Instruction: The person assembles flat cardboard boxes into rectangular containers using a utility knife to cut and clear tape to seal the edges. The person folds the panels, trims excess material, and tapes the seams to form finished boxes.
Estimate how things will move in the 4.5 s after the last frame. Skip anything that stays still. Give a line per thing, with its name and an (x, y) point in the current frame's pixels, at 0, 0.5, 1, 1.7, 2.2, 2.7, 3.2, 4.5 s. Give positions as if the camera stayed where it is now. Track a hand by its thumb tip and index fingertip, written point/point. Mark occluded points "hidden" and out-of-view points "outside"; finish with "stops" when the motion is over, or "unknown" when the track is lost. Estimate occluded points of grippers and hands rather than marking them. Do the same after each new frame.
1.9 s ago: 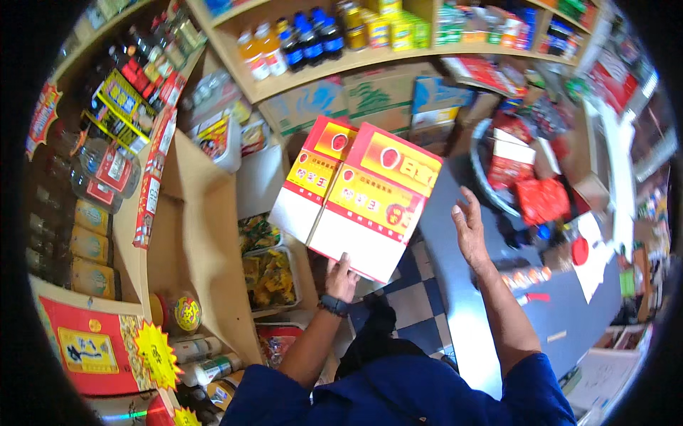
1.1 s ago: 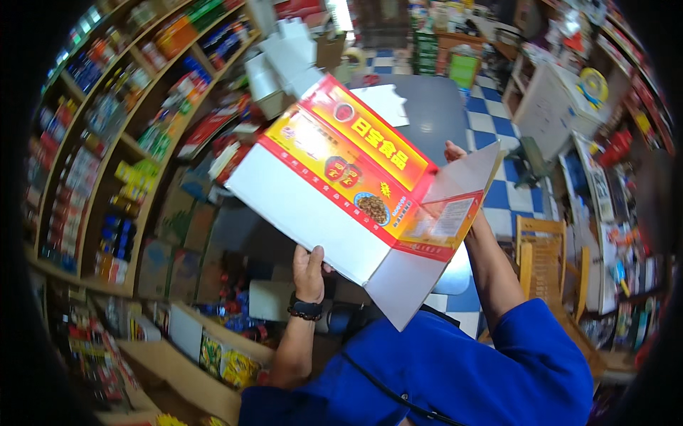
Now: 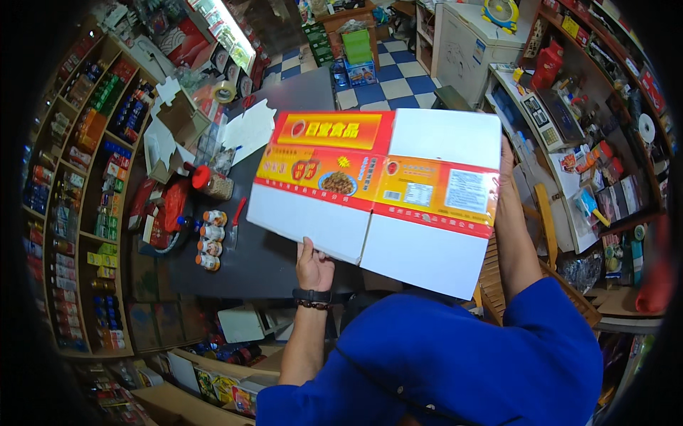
red, yellow and white flattened cardboard box: (376, 192) (375, 191) (363, 173) (366, 165) (345, 156) (326, 157) (315, 163) (320, 169)
left hand: (305, 236)/(311, 226) (338, 245)/(345, 240) (338, 225)/(333, 213) (331, 207)/(308, 203) (366, 216)/(355, 206) (346, 223)/(340, 224) (335, 226)/(332, 236) (349, 232)/(355, 220)
right hand: (501, 127)/(478, 120) (423, 121)/(422, 81) (451, 102)/(446, 80) (422, 172)/(414, 165) (368, 194)/(360, 192) (350, 205)/(343, 180) (337, 206)/(329, 187) (357, 205)/(353, 209)

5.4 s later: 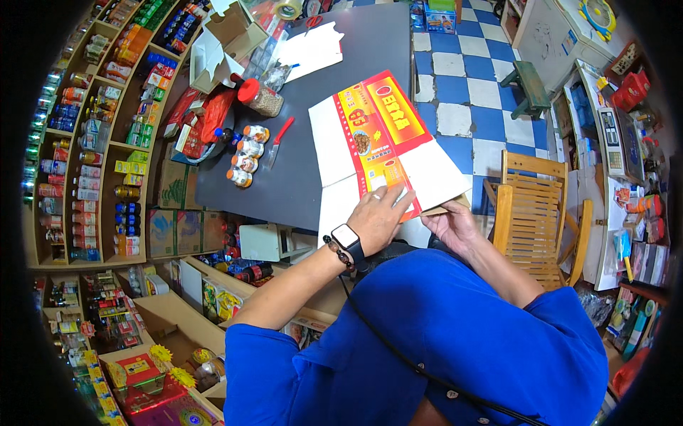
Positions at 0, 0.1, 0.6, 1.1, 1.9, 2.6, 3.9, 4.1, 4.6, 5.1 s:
red, yellow and white flattened cardboard box: (382, 154) (380, 154) (379, 157) (376, 150) (375, 146) (381, 149) (354, 148) stops
red-handled knife: (279, 140) (279, 140) (279, 140) (279, 140) (283, 129) (291, 188) (354, 137) (360, 129) (363, 130) (361, 143)
left hand: (397, 226)/(413, 189) (385, 223)/(401, 191) (405, 200)/(406, 188) (374, 208)/(379, 194) (290, 143)/(288, 134) (313, 173)/(308, 177) (361, 156)/(358, 147) (364, 151)/(363, 140) (369, 157)/(366, 145) (367, 171)/(365, 161)
right hand: (443, 196)/(429, 192) (439, 196)/(424, 194) (434, 203)/(432, 173) (427, 173)/(419, 159) (428, 189)/(415, 188) (442, 170)/(424, 169) (379, 120)/(370, 113) (373, 128)/(364, 123) stops

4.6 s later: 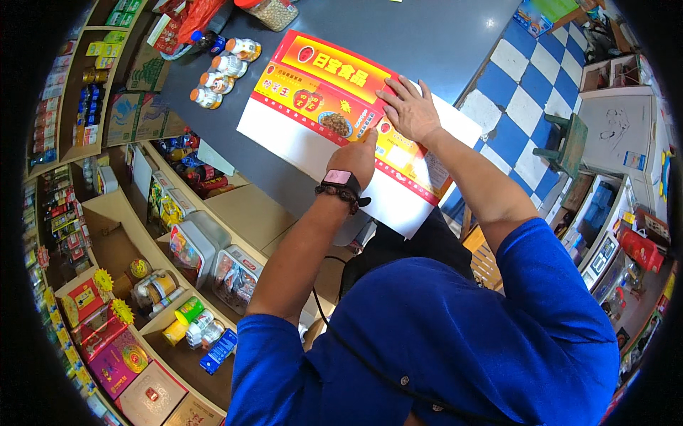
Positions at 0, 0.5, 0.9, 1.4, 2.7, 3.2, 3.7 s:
red, yellow and white flattened cardboard box: (355, 122) (356, 124) (355, 126) (352, 126) (312, 130) (330, 147) (336, 149)
red-handled knife: (372, 130) (360, 147) (349, 166) (320, 185) (317, 228) (332, 269) (352, 273)
left hand: (363, 152)/(369, 131) (353, 168)/(357, 149) (340, 189)/(349, 164) (319, 193)/(315, 173) (345, 205)/(347, 206) (364, 243)/(371, 254) (382, 231)/(392, 240)
right hand: (386, 108)/(381, 92) (386, 108)/(383, 91) (385, 106)/(383, 90) (387, 108)/(384, 89) (312, 132)/(319, 101) (305, 162)/(303, 139) (315, 170)/(306, 152)

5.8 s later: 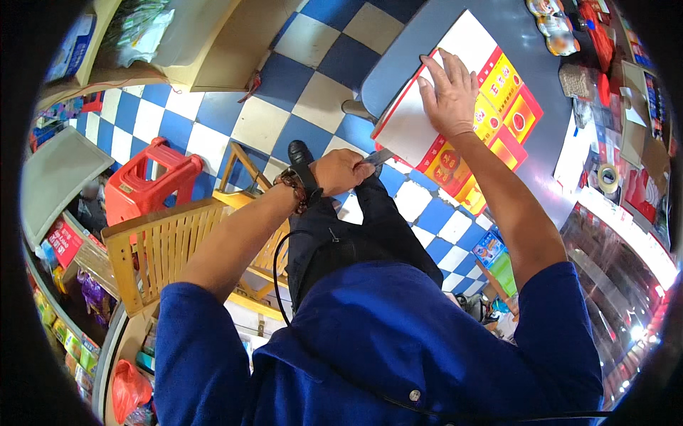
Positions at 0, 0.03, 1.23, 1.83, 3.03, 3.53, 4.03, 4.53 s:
red-handled knife: (374, 160) (375, 159) (388, 157) (384, 154) (396, 171) (393, 143) (398, 159) (404, 168)
left hand: (379, 165)/(362, 171) (380, 165)/(363, 173) (392, 162)/(377, 167) (385, 162)/(368, 168) (396, 183)/(381, 181) (401, 152)/(381, 158) (395, 167)/(376, 169) (403, 180)/(380, 183)
right hand: (419, 80)/(423, 59) (419, 80)/(423, 59) (420, 74)/(423, 50) (417, 100)/(419, 72) (417, 99)/(420, 70) (417, 91)/(421, 63) (418, 107)/(425, 79) (424, 105)/(428, 78)

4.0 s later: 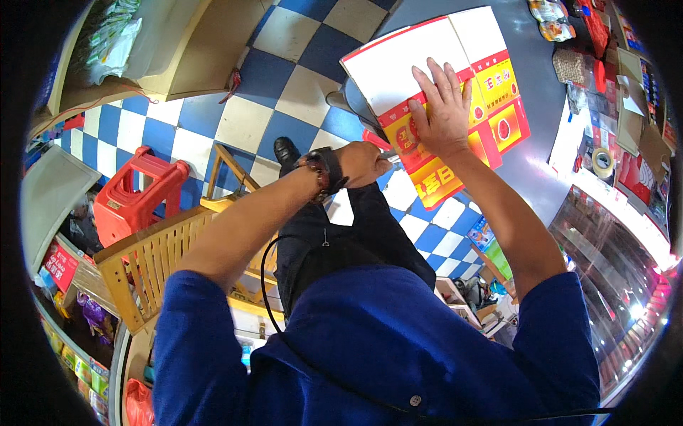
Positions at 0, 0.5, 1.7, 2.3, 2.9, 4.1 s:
red, yellow and white flattened cardboard box: (440, 104) (442, 105) (442, 108) (451, 97) (453, 94) (460, 101)
red-handled knife: (388, 157) (395, 165) (400, 194) (419, 179) (432, 236) (559, 179)
left hand: (386, 166)/(366, 169) (395, 180)/(371, 183) (399, 209)/(382, 208) (421, 189)/(403, 188) (420, 245)/(405, 241) (387, 137)/(388, 126)
right hand: (408, 101)/(414, 71) (414, 99)/(418, 70) (414, 96)/(420, 66) (428, 119)/(435, 89) (421, 123)/(426, 95) (503, 130)/(497, 113)

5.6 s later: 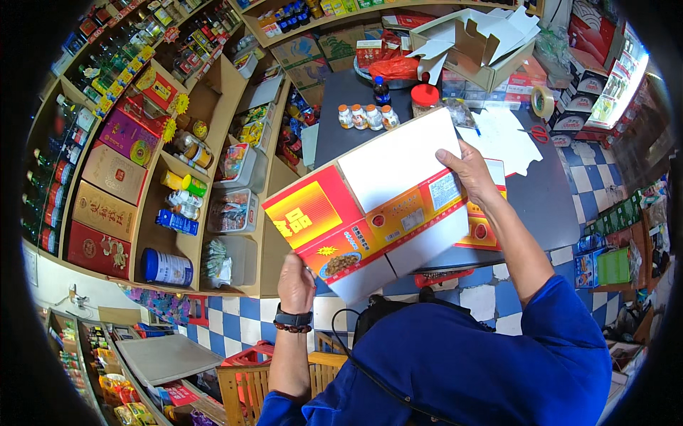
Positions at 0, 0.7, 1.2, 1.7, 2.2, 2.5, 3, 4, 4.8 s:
red, yellow and white flattened cardboard box: (374, 213) (389, 226) (341, 202) (363, 196) (440, 196) (420, 208) (377, 306) (553, 197) (539, 209)
small red, yellow and white cardboard offcut: (483, 213) (483, 213) (479, 205) (477, 200) (483, 212) (476, 202) (455, 205) (427, 190) (427, 190)
left hand: (300, 253)/(309, 241) (322, 228)/(326, 220) (302, 244)/(310, 235) (343, 240)/(345, 235) (431, 234)/(428, 228) (418, 260)/(413, 254) (396, 355)/(386, 346) (530, 252)/(524, 242) (550, 267)/(542, 255)
right hand: (434, 153)/(435, 148) (453, 174)/(453, 169) (494, 230)/(499, 227) (498, 220)/(507, 212) (520, 201)/(518, 199) (487, 226)/(500, 217) (476, 199)/(478, 197) (569, 164)/(560, 159) (564, 177)/(553, 165)

